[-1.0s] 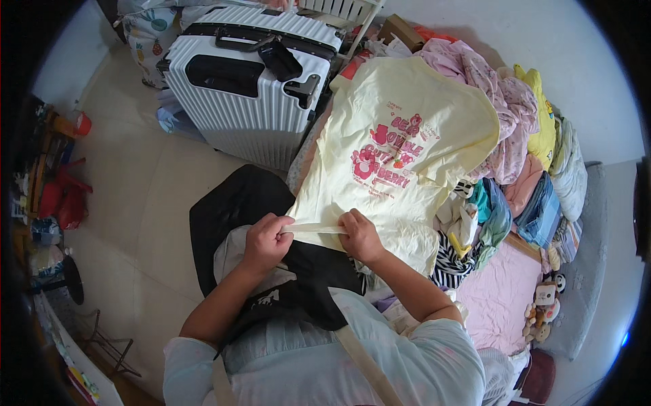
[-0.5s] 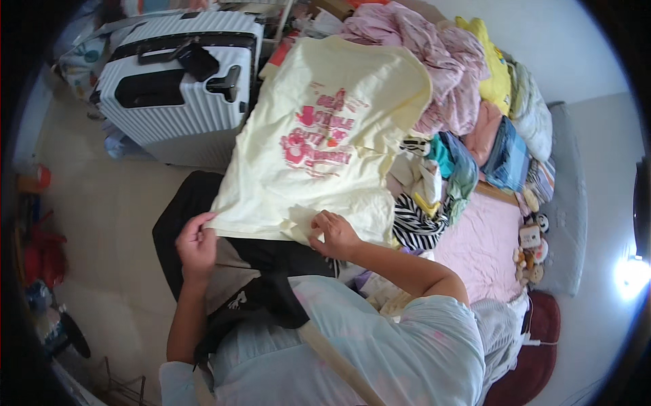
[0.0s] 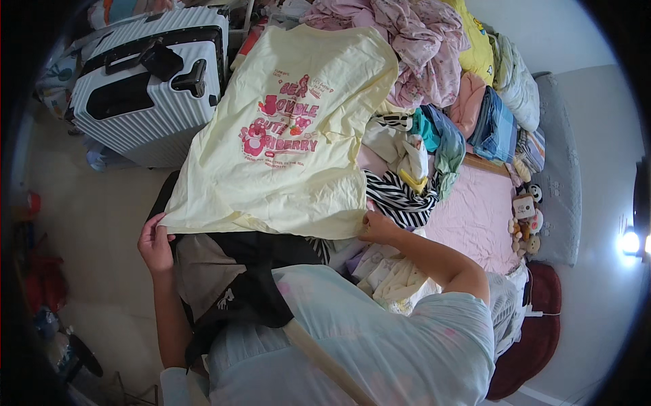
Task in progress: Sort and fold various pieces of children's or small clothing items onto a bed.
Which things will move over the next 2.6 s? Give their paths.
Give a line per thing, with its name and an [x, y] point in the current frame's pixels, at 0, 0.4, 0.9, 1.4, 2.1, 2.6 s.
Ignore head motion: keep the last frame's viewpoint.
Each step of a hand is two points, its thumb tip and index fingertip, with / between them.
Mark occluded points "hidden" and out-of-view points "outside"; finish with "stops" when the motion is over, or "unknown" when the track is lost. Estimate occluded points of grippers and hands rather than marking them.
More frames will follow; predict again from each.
pale yellow T-shirt with pink print: [283, 134] [282, 133] [283, 132] [282, 132] [299, 85] outside
left hand: [160, 223]/[163, 214] [157, 222]/[159, 213] [157, 219]/[159, 210] [160, 218]/[161, 207] [66, 152]/[73, 132] unknown
right hand: [362, 237]/[368, 223] [361, 237]/[362, 219] [364, 228]/[363, 218] [362, 223]/[365, 217] [533, 116]/[529, 107] [595, 83]/[591, 76]

